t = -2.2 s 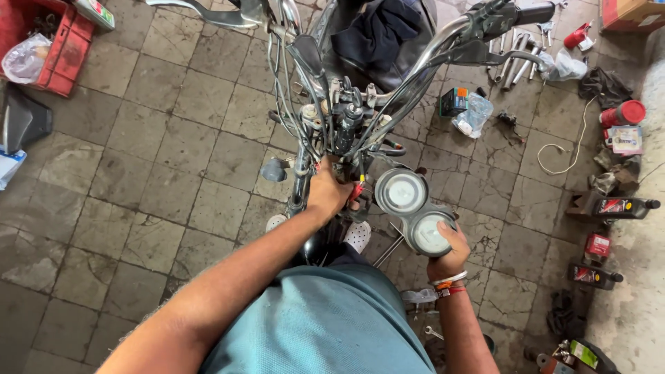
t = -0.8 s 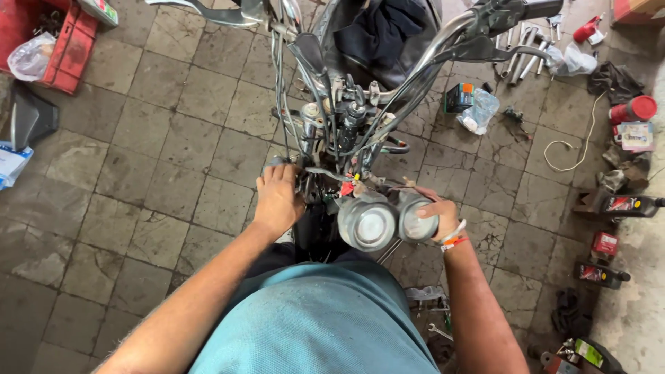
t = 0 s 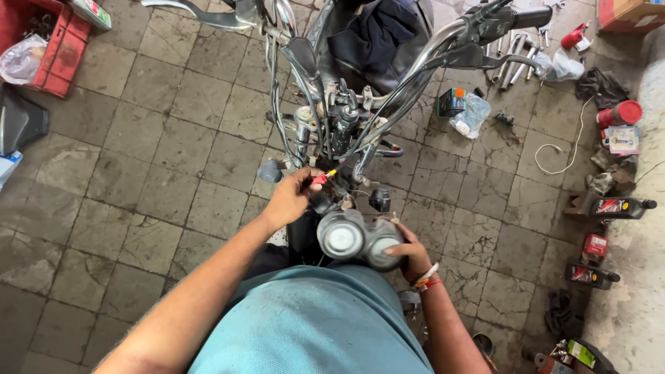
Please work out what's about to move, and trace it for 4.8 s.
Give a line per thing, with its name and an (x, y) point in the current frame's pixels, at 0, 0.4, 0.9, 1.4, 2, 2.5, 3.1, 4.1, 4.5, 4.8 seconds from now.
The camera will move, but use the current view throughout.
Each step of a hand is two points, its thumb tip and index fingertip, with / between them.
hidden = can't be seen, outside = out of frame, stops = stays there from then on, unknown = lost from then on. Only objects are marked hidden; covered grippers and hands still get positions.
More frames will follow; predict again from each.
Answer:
twin-dial instrument cluster: (363, 241) (334, 229) (335, 222) (341, 216) (341, 216) (341, 216) (341, 216) (337, 210) (346, 219) (332, 245)
red wire connector with yellow tag: (322, 179) (323, 171) (328, 177) (332, 178) (337, 176) (353, 181) (343, 174) (389, 169) stops
red wire connector: hidden hidden hidden hidden hidden (302, 180) (301, 179) (312, 189) (318, 191) (328, 161)
left hand: (318, 187)/(323, 177) (315, 178)/(319, 170) (322, 186)/(328, 176) (316, 194)/(324, 173) (321, 184)/(328, 176) (299, 190)/(300, 184) (305, 183)/(300, 181) (303, 198)/(307, 187) (306, 200)/(316, 185) (335, 163)/(337, 168)
right hand: (393, 251)/(384, 220) (354, 248)/(354, 213) (352, 246)/(350, 214) (336, 172)/(343, 171) (338, 178)/(343, 175) (357, 177)/(357, 181) (342, 187)/(351, 168) (346, 226)/(359, 202) (358, 231)/(364, 196) (324, 241)/(323, 204)

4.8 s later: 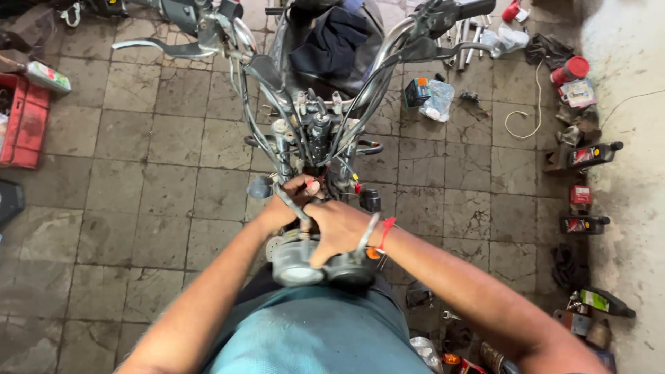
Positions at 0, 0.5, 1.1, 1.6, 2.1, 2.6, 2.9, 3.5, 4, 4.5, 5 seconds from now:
twin-dial instrument cluster: (324, 264) (297, 262) (303, 257) (307, 245) (315, 239) (314, 237) (319, 233) (325, 235) stops
red wire connector with yellow tag: (357, 188) (357, 188) (357, 188) (357, 188) (357, 188) (357, 188) (357, 188) (357, 188) (330, 186) (321, 180) (325, 184)
red wire connector: (311, 185) (307, 179) (319, 192) (334, 190) (345, 176) (340, 174) (343, 192) (335, 192) (329, 193) (323, 191) (323, 191)
left hand: (317, 186)/(320, 190) (313, 183)/(318, 186) (295, 183)/(300, 195) (298, 219)/(294, 213) (307, 241)/(304, 212) (301, 239)/(299, 211) (298, 229)/(293, 216) (333, 201)/(339, 192) (333, 202)/(332, 193) stops
right hand: (317, 262)/(311, 226) (318, 199)/(313, 197) (314, 204)/(307, 202) (330, 196)/(322, 197) (345, 180)/(341, 186) (338, 179)/(336, 181) (342, 199)/(340, 196) (353, 200)/(354, 203) (357, 181)/(350, 186) (349, 181)/(343, 181) (347, 183)/(344, 181)

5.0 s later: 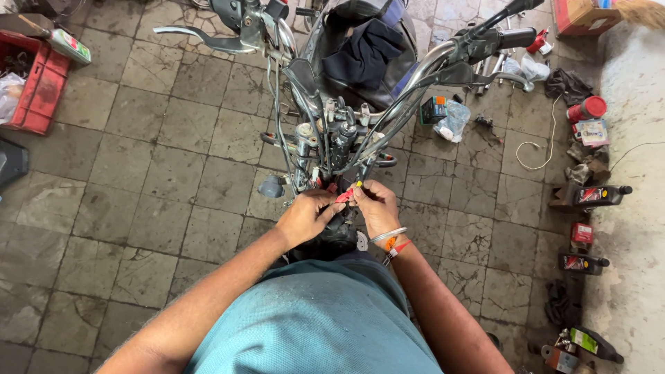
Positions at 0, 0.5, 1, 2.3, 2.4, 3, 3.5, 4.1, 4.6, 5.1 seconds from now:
twin-dial instrument cluster: (332, 242) (332, 242) (332, 242) (325, 230) (325, 230) (311, 254) (314, 275) (361, 231) (351, 212) (335, 205)
left hand: (341, 208)/(340, 201) (335, 210)/(341, 204) (323, 203)/(330, 193) (309, 252)/(295, 205) (305, 246)/(292, 206) (279, 265)/(279, 237) (262, 276)/(279, 245) (301, 166)/(296, 157) (291, 127)/(273, 117) unknown
right hand: (356, 190)/(354, 188) (351, 195)/(350, 196) (341, 192)/(343, 198) (354, 225)/(364, 214) (352, 227)/(363, 215) (350, 254)/(356, 237) (338, 289)/(337, 242) (397, 230)/(389, 191) (390, 200)/(377, 177) (384, 203)/(369, 178)

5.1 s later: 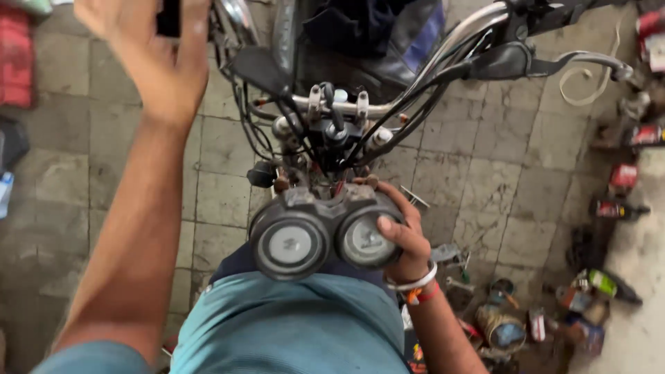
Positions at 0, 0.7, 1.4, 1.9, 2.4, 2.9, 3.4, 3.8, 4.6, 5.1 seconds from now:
twin-dial instrument cluster: (328, 237) (325, 215) (320, 225) (323, 213) (322, 201) (324, 192) (322, 191) (328, 178) (331, 180) (317, 178)
right hand: (387, 222)/(370, 182) (393, 207)/(376, 180) (406, 128)/(409, 124) (387, 147)/(402, 143) (354, 203)/(378, 159) (379, 173)/(376, 162) (382, 174)/(374, 174) (384, 156)/(371, 174) (387, 155)/(386, 173) (386, 179)/(395, 167)

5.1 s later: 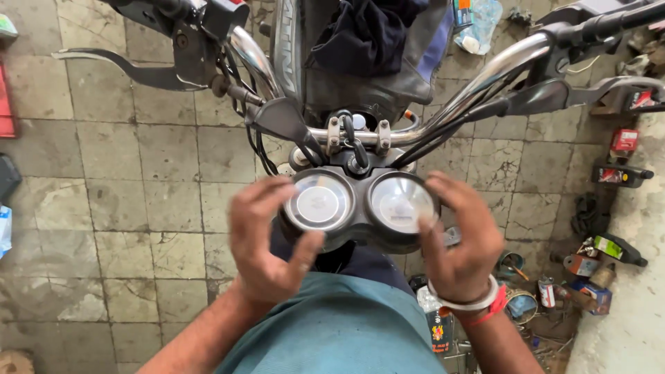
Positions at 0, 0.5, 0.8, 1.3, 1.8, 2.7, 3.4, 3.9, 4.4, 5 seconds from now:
twin-dial instrument cluster: (359, 208) (369, 220) (446, 301) stops
dark navy cloth: (364, 36) (364, 36) (364, 36) (364, 36) (347, 90) (432, 365) (354, 202) (336, 258) (423, 272) (355, 179)
left hand: (316, 216)/(288, 181) (335, 246)/(312, 200) (264, 205)/(258, 191) (271, 287)/(272, 276) (218, 315)/(226, 306) (418, 347)/(419, 333) (318, 309)/(323, 295) (346, 275)/(324, 244) (361, 306)/(346, 267) (343, 278)/(331, 252)
right hand: (427, 199)/(432, 183) (389, 242)/(420, 197) (478, 219)/(461, 211) (480, 231)/(478, 232) (333, 71)/(357, 65) (464, 347)/(446, 346) (347, 251)/(357, 219) (353, 270)/(355, 256) (421, 291)/(429, 280) (324, 219)/(323, 198)

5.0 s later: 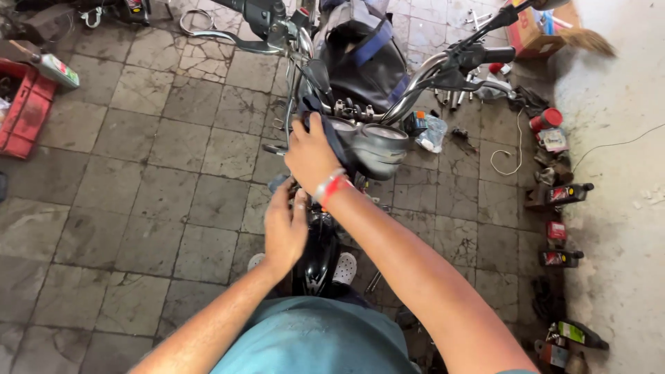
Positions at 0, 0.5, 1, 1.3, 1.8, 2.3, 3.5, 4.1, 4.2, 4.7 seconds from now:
dark navy cloth: (324, 130) (321, 127) (400, 214) (394, 163) (419, 148) (413, 157) (414, 148) (373, 150) (372, 146) (378, 147)
left hand: (304, 193)/(298, 179) (276, 209)/(278, 211) (314, 206)/(305, 182) (346, 170)/(368, 120) (363, 177)/(372, 128) (364, 176)/(375, 126) (355, 179)/(370, 103) (354, 162)/(375, 99) (355, 166)/(376, 99) (356, 176)/(324, 103)
right hand: (296, 155)/(298, 141) (323, 170)/(313, 147) (413, 215)/(409, 208) (388, 189)/(404, 178) (430, 146)/(410, 142) (423, 148)/(407, 144) (414, 137)/(410, 141) (371, 151)/(376, 130) (374, 165)/(377, 143) (377, 168)/(374, 142)

